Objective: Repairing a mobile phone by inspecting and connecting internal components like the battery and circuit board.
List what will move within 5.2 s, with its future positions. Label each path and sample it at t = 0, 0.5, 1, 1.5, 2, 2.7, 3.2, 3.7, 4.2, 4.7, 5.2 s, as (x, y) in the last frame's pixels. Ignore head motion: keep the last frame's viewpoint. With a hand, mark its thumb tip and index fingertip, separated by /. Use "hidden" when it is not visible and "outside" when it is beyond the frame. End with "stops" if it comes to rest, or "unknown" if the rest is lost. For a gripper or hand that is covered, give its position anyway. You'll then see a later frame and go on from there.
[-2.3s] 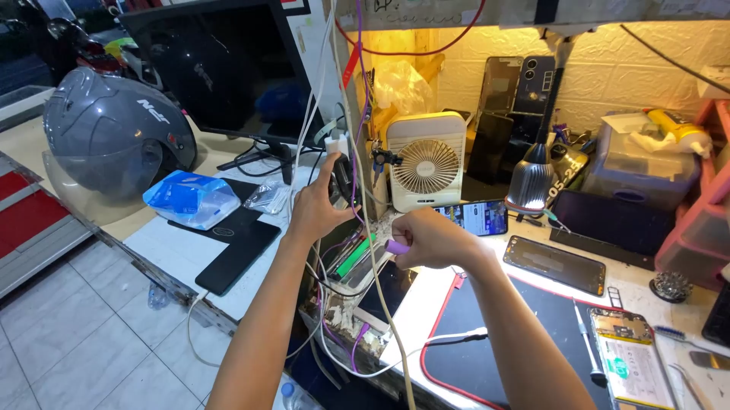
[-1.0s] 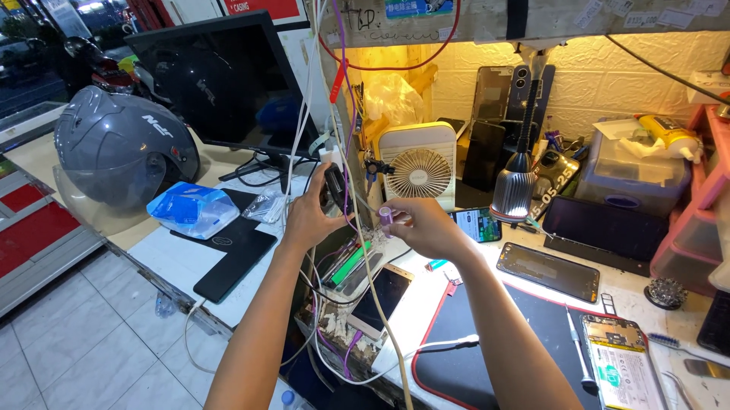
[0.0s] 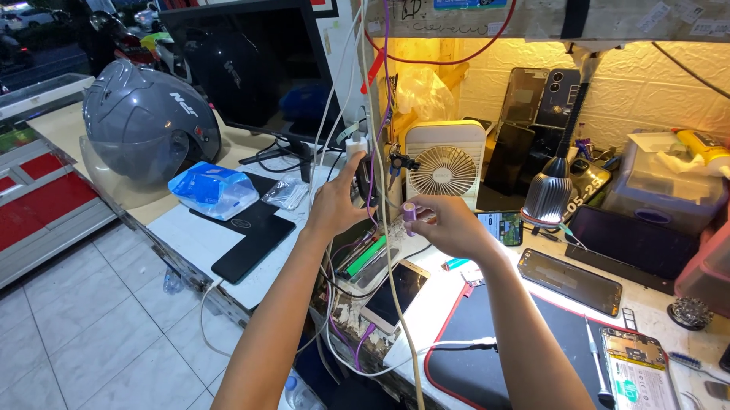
purple cylindrical battery: (409, 215) (409, 216) (411, 212) (406, 230) (485, 295) outside outside outside outside (611, 275) (616, 295)
black battery charger: (365, 180) (362, 178) (361, 182) (350, 245) (443, 333) outside outside outside outside stops
left hand: (376, 207)/(365, 151) (373, 204)/(361, 147) (380, 213)/(357, 152) (373, 289)/(338, 213) (389, 317)/(485, 335) (650, 306)/(711, 366) (631, 315)/(652, 341) (629, 306)/(647, 333) (624, 300)/(641, 317) (576, 271)/(594, 272) (601, 295)/(607, 287)
right hand: (408, 227)/(399, 211) (408, 227)/(400, 212) (405, 227)/(400, 215) (384, 241)/(379, 234) (443, 298)/(442, 302) outside outside outside outside (613, 273)/(606, 250) (593, 293)/(601, 268)

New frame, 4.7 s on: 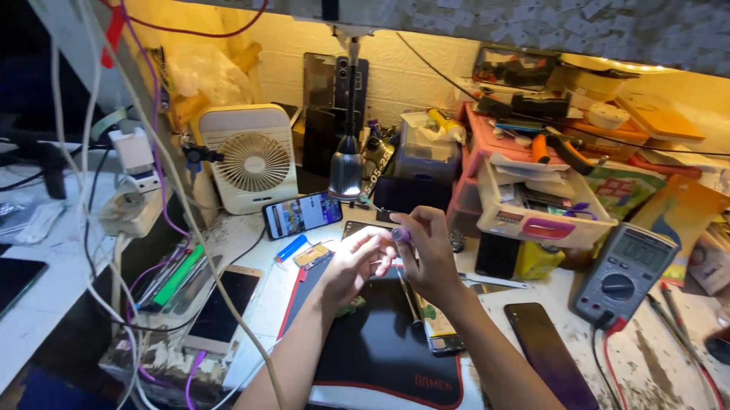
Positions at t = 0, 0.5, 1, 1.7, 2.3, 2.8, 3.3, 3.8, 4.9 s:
purple cylindrical battery: (401, 235) (409, 249) (405, 246) (399, 254) (404, 244) (403, 249) (401, 251) (403, 260) (398, 250)
left hand: (380, 237)/(392, 235) (400, 252)/(403, 244) (400, 248)/(404, 240) (397, 257)/(390, 247) (391, 242)/(392, 242) (401, 255)/(388, 226) (402, 251)/(391, 224) (404, 261)/(386, 243) (390, 240)/(387, 228)
right hand: (403, 233)/(395, 215) (395, 252)/(395, 230) (401, 257)/(399, 232) (396, 262)/(393, 238) (397, 257)/(408, 232) (400, 253)/(399, 241) (401, 256)/(397, 241) (394, 261)/(391, 255) (397, 263)/(396, 245)

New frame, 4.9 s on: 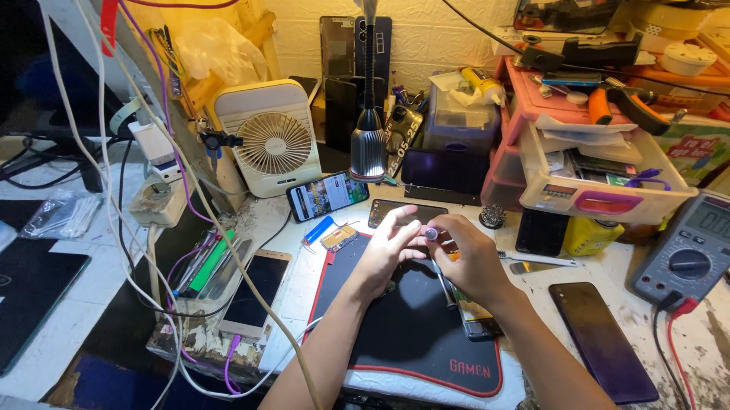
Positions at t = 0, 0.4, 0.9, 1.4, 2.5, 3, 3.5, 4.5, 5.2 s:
left hand: (420, 222)/(417, 207) (431, 232)/(426, 217) (423, 228)/(422, 212) (425, 232)/(427, 217) (426, 235)/(427, 219) (410, 224)/(414, 209) (421, 234)/(428, 222) (417, 223)/(416, 206) (410, 219)/(413, 208)
right hand: (428, 245)/(426, 226) (433, 245)/(433, 226) (445, 235)/(441, 222) (439, 239)/(431, 227) (437, 242)/(422, 223) (436, 237)/(437, 215) (426, 242)/(424, 226) (438, 233)/(436, 218) (438, 232)/(437, 221)

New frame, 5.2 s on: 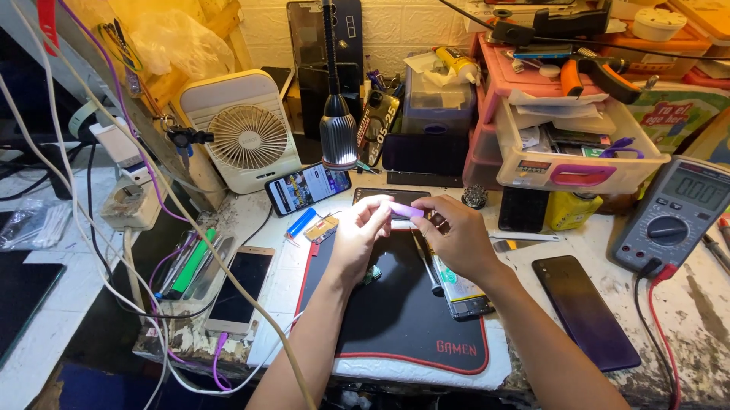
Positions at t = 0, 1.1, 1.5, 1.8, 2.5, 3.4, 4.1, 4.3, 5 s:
purple cylindrical battery: (406, 211) (399, 224) stops
clear drawer with pink handle: (578, 149) (578, 149) (573, 150) (569, 139) (560, 127) (550, 129) stops
green and orange booklets: (679, 121) (679, 121) (679, 121) (679, 121) (679, 121) (701, 121) (697, 128) (725, 122) outside
left hand: (388, 207)/(390, 196) (387, 209)/(392, 204) (389, 210)/(393, 205) (393, 211)/(396, 206) (390, 210)/(394, 206) (390, 212)/(397, 214) stops
right hand: (415, 218)/(413, 207) (503, 187)/(485, 196) (501, 176)/(498, 188) (492, 177)/(491, 178) (471, 188)/(473, 170) (673, 112)/(699, 64) (672, 105)/(681, 80) (707, 91)/outside outside

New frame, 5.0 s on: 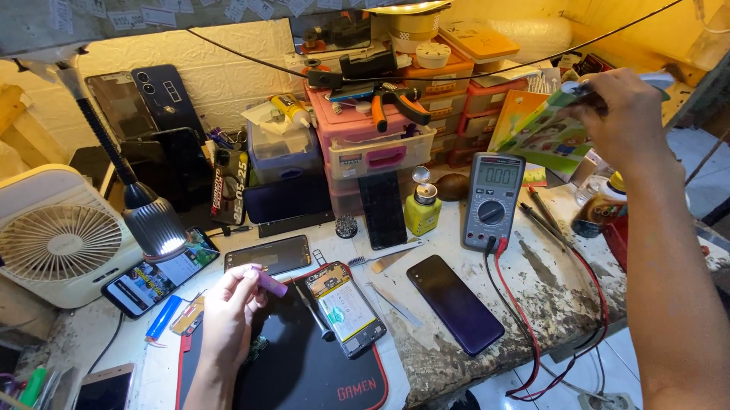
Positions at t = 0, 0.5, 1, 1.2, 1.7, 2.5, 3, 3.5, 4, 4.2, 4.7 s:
green and orange booklets: (559, 131) (527, 137) stops
right hand: (578, 108)/(584, 78) (513, 115)/(531, 109) (460, 109)/(453, 107) (443, 111)/(437, 103) (460, 127)/(447, 118) (444, 124)/(439, 118) (447, 142)/(446, 135) (446, 148)/(449, 147) (441, 144)/(445, 135) (452, 121)/(451, 111) (453, 134)/(438, 116)

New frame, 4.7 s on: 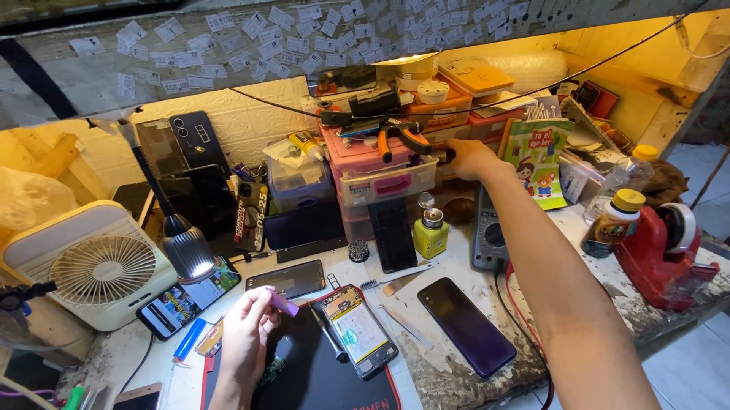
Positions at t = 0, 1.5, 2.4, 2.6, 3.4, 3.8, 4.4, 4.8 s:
purple cylindrical battery: (284, 304) (282, 311) (287, 360) (288, 356) (286, 361) (283, 369) (280, 375) (279, 379)
left hand: (268, 292)/(277, 291) (277, 294)/(282, 294) (332, 208)/(321, 206) (332, 206)/(323, 202) (299, 216)/(290, 209) (293, 217)/(287, 209) stops
right hand: (459, 159)/(445, 144) (338, 287)/(333, 271) (287, 364)/(296, 356) (289, 359)/(297, 352) (286, 366)/(293, 358) (281, 374)/(290, 368) (280, 381)/(289, 373) (281, 385)/(286, 376)

